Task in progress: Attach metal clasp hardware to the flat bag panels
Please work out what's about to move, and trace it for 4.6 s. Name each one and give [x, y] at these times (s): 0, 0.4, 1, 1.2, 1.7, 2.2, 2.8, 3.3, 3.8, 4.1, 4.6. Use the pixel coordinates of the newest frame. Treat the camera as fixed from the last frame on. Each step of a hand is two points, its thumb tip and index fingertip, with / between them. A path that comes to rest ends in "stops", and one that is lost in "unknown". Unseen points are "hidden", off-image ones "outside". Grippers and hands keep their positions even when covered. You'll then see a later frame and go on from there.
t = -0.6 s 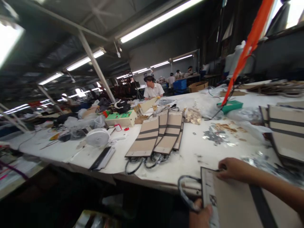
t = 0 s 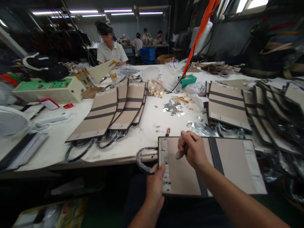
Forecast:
beige striped bag panel with handles: [210, 166] [208, 162] [204, 164] [202, 164] [201, 164] [210, 173] [210, 170] [207, 171] [203, 171] [203, 173] [198, 165]
small pale-handled hand tool: [181, 153] [177, 149] [165, 153] [161, 155] [159, 153] [177, 144] [172, 141] [195, 159] [192, 157] [173, 142] hidden
left hand: [167, 164]/[166, 162] [167, 159]/[167, 159] [166, 160]/[167, 159] [166, 160]/[167, 159] [165, 161]/[166, 160] [168, 166]/[168, 165] [159, 156]/[156, 142] [163, 151]/[164, 139] [163, 149]/[165, 139] [161, 150]/[164, 140] [160, 152]/[163, 140]
right hand: [182, 133]/[185, 145] [187, 129]/[188, 141] [166, 137]/[170, 151] [166, 137]/[169, 152] [160, 139]/[166, 153] [170, 145]/[173, 147] [170, 141]/[171, 143] [170, 148]/[170, 148] [170, 150]/[168, 147] [171, 141]/[170, 141] [178, 115]/[180, 116]

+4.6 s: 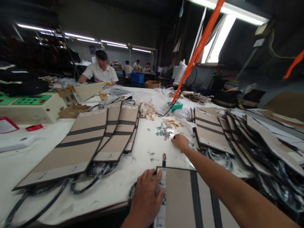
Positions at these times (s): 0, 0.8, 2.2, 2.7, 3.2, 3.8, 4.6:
beige striped bag panel with handles: [204, 203] [200, 197] [209, 220] [211, 221] [212, 215] [208, 212] [203, 208]
small pale-handled hand tool: hidden hidden hidden hidden [186, 170] [169, 167] [163, 167]
left hand: [159, 189]/[162, 171] [160, 190]/[162, 171] [164, 190]/[161, 172] [162, 175]/[160, 176] [164, 172]/[159, 173] [163, 172]/[158, 174] [161, 172]/[158, 175]
right hand: [173, 140]/[174, 140] [173, 141]/[174, 141] [167, 174]/[164, 175] [168, 175]/[166, 174] [172, 154]/[176, 159] [169, 148]/[171, 163] [160, 148]/[164, 162]

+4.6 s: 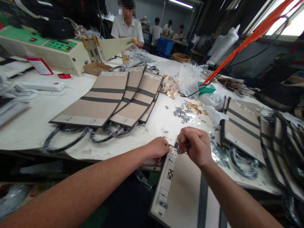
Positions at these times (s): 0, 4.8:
beige striped bag panel with handles: [209, 199] [248, 119]
beige striped bag panel with handles: [99, 98] [59, 143]
small pale-handled hand tool: [181, 149] [198, 192]
left hand: [170, 151]/[167, 153] [107, 129]/[123, 119]
right hand: [183, 127]/[183, 144] [198, 165]/[183, 155]

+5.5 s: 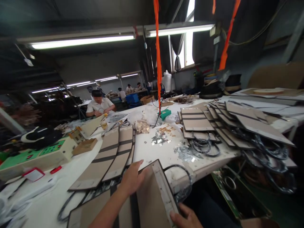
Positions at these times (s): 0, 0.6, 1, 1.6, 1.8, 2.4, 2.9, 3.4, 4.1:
beige striped bag panel with handles: [124, 206] [132, 192] [131, 217] [132, 224] [133, 226] outside outside [134, 227] outside
left hand: [148, 168]/[146, 163] [159, 168]/[164, 167] [166, 172]/[168, 163] [165, 172]/[166, 163] [165, 172]/[165, 165] [163, 193]/[165, 178] stops

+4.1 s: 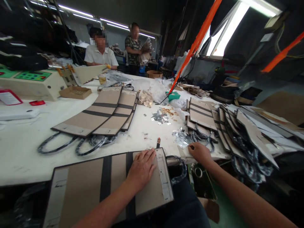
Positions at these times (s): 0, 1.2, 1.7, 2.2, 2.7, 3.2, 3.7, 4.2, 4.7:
beige striped bag panel with handles: [116, 189] [117, 188] [118, 189] [119, 177] [122, 171] [122, 171] [121, 169] [120, 172] [120, 164]
small silver backing plate: hidden [157, 154] [158, 154] [160, 149] stops
left hand: [154, 165]/[156, 153] [155, 166]/[156, 152] [160, 183]/[159, 161] [150, 193]/[162, 179] [160, 196]/[166, 167] [159, 199]/[165, 167] [160, 198]/[166, 165] [162, 199]/[166, 165] [152, 180]/[162, 165]
right hand: [190, 147]/[189, 148] [161, 153]/[159, 155] [159, 154]/[159, 155] [162, 148]/[161, 150] [162, 147]/[162, 147] [164, 150]/[162, 147] [166, 161]/[165, 160] [164, 161]/[165, 161] [161, 158]/[163, 160]

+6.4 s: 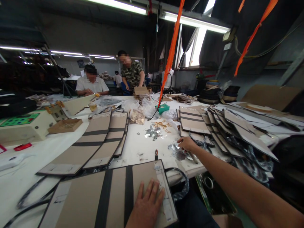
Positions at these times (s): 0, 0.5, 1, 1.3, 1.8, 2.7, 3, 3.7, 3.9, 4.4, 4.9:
beige striped bag panel with handles: [117, 199] [116, 208] [116, 209] [117, 208] [117, 209] [117, 208] [119, 207] [117, 206] [118, 203] [118, 203] [118, 207]
small pale-handled hand tool: hidden [186, 198] [186, 202] [187, 201] [187, 200] [161, 160] [155, 161] [150, 165] [149, 166] [145, 170] [152, 163]
small silver clasp washer: [178, 145] [164, 184] [162, 186] stops
left hand: [155, 219]/[164, 191] outside/[166, 192] outside/[166, 191] outside/[166, 190] outside/[166, 190] outside/[166, 190] outside/[166, 190] outside/[165, 190] stops
right hand: [177, 147]/[177, 144] [165, 181]/[165, 181] [164, 185]/[164, 186] [165, 185]/[165, 186] [165, 178]/[163, 176] [167, 143]/[170, 154] [155, 147]/[159, 160] [149, 152]/[156, 166] [141, 159]/[150, 170] [149, 155]/[155, 169] [153, 152]/[158, 165]

